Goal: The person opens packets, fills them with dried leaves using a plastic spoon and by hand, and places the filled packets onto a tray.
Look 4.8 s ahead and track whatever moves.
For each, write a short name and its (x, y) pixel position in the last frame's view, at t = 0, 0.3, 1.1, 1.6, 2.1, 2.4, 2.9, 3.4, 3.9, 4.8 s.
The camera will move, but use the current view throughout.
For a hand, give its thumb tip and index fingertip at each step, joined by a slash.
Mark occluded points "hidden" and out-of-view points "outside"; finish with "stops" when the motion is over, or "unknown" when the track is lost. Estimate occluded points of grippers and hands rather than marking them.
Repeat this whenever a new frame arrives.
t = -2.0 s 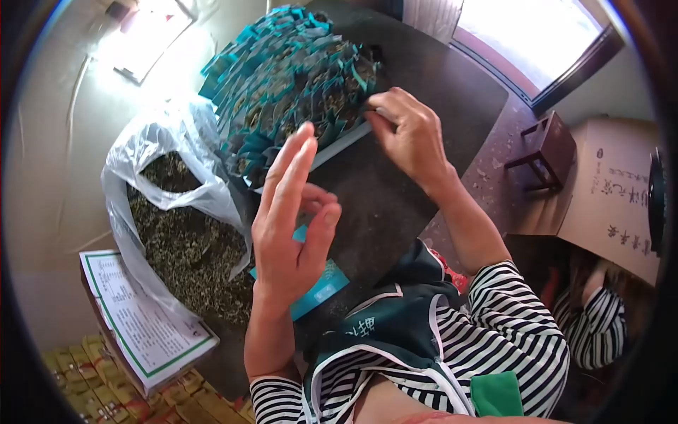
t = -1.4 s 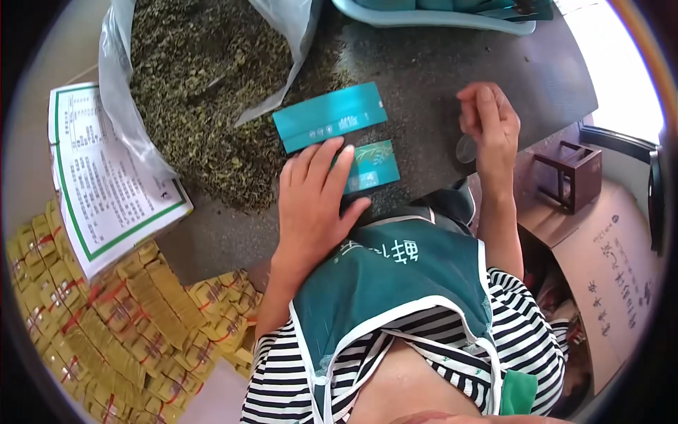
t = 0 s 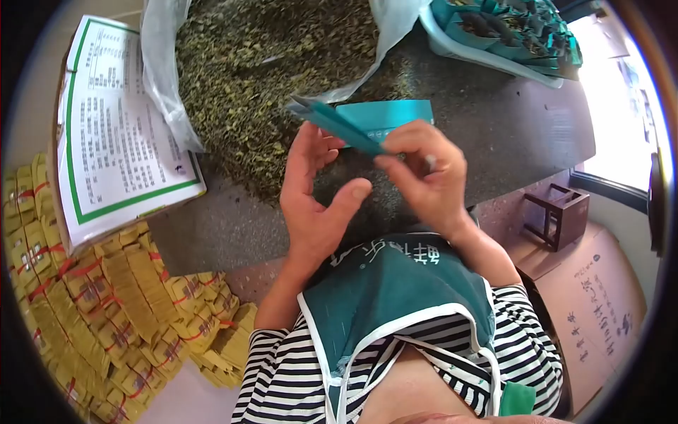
teal foil packet: (341, 126) (353, 163) (376, 173) (357, 181) (318, 181) (280, 178) (225, 198) (212, 174) (212, 143) (198, 150)
clear plastic spoon: (430, 162) (406, 185) (452, 171) (418, 152) (371, 160) (336, 125) (262, 71) (246, 73) (244, 90) (231, 73)
left hand: (361, 177)/(321, 121) (392, 183)/(335, 108) (377, 197)/(357, 136) (376, 191)/(349, 145) (348, 191)/(312, 160) (310, 189)/(269, 163) (250, 201)/(212, 188) (243, 178)/(204, 164) (250, 140)/(208, 127) unknown
right hand: (384, 161)/(389, 151) (373, 184)/(373, 172) (416, 149)/(409, 138) (405, 131)/(400, 150) (360, 149)/(359, 146) (362, 103)/(351, 109) (264, 65)/(272, 61) (244, 43)/(248, 56) (242, 77)/(247, 85) (231, 64)/(237, 66)

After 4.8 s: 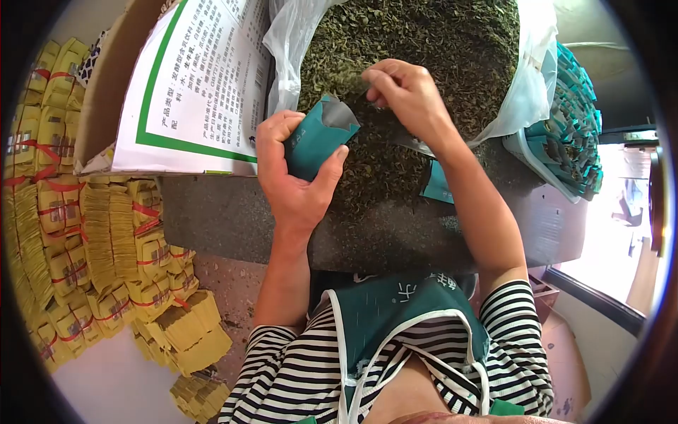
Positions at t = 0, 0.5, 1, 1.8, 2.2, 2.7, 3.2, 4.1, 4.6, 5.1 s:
teal foil packet: (342, 143) (332, 141) (331, 153) (483, 221) (558, 220) (598, 198) (560, 159) hidden hidden hidden
teal foil packet: (439, 183) (439, 183) (439, 183) (439, 183) (439, 183) (439, 183) (439, 183) (450, 180) (463, 211) (424, 207)
clear plastic spoon: (360, 81) (398, 98) (348, 132) hidden hidden (601, 247) (560, 176) hidden hidden hidden
right hand: (370, 74)/(365, 77) (413, 76)/(401, 87) (382, 149)/(370, 134) (510, 223)/(514, 201) (563, 237)/(571, 236) (596, 216)/(600, 219) (557, 171)/(560, 170) (468, 210)/(482, 171) (458, 247)/(451, 201) (482, 221)/(478, 203)

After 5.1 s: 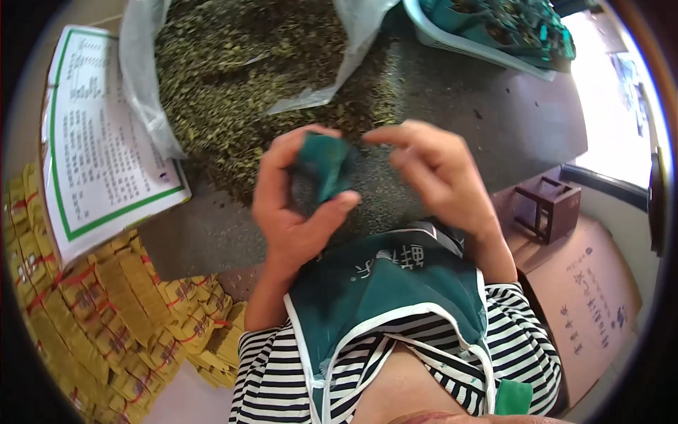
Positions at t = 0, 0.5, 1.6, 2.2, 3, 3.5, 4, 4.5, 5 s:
teal foil packet: (324, 166) (314, 175) (291, 193) (265, 201) (221, 192) (199, 197) (187, 182) (194, 167) (181, 170)
clear plastic spoon: hidden (445, 145) (355, 157) (289, 186) (266, 115) (225, 93) (218, 70) (200, 133) (223, 72)
left hand: (356, 198)/(311, 136) (343, 204)/(308, 146) (333, 226)/(269, 154) (307, 243)/(261, 161) (258, 199)/(216, 174) (230, 203)/(191, 184) (220, 183)/(183, 166) (232, 165)/(193, 148) (214, 168)/(179, 155)
right hand: (389, 159)/(379, 137) (485, 109)/(466, 87) (441, 120)/(391, 122) (344, 95)/(323, 150) (277, 78)/(289, 98) (219, 70)/(231, 76) (220, 25)/(226, 50) (195, 109)/(210, 113) (225, 47)/(231, 48)

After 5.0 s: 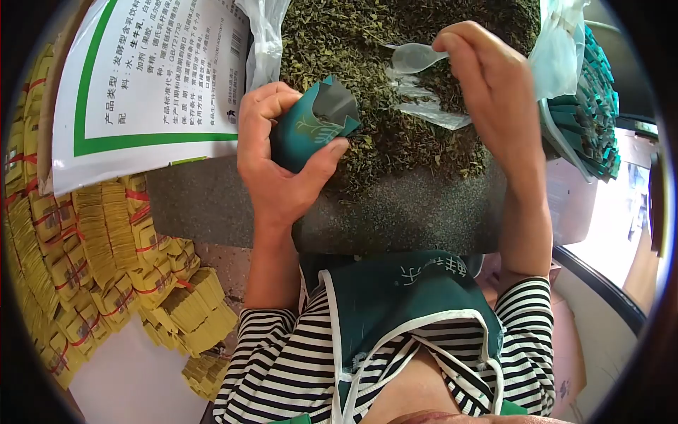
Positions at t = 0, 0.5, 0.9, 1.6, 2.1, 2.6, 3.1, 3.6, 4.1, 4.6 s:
teal foil packet: (315, 125) (309, 124) (312, 123) (313, 131) (353, 148) (520, 228) (579, 223) (621, 186) (613, 167) (601, 160)
clear plastic spoon: (428, 56) (362, 48) (420, 38) (330, 110) (545, 172) (558, 201) stops
left hand: (342, 140)/(300, 102) (336, 139)/(292, 103) (339, 135)/(296, 104) (351, 148)/(307, 106) (377, 200)/(347, 103) (517, 245)/(543, 216) (572, 240)/(577, 190) (588, 198)/(586, 152) (585, 193)/(585, 151) (562, 219)/(570, 178)
right hand: (452, 39)/(442, 39) (373, 20)/(360, 38) (436, 11)/(413, 32) (369, 141)/(361, 122) (574, 183)/(561, 173) (584, 221)/(601, 213) (580, 243)/(591, 242) (617, 210)/(624, 209) (613, 181)/(616, 177) (601, 173)/(607, 171)

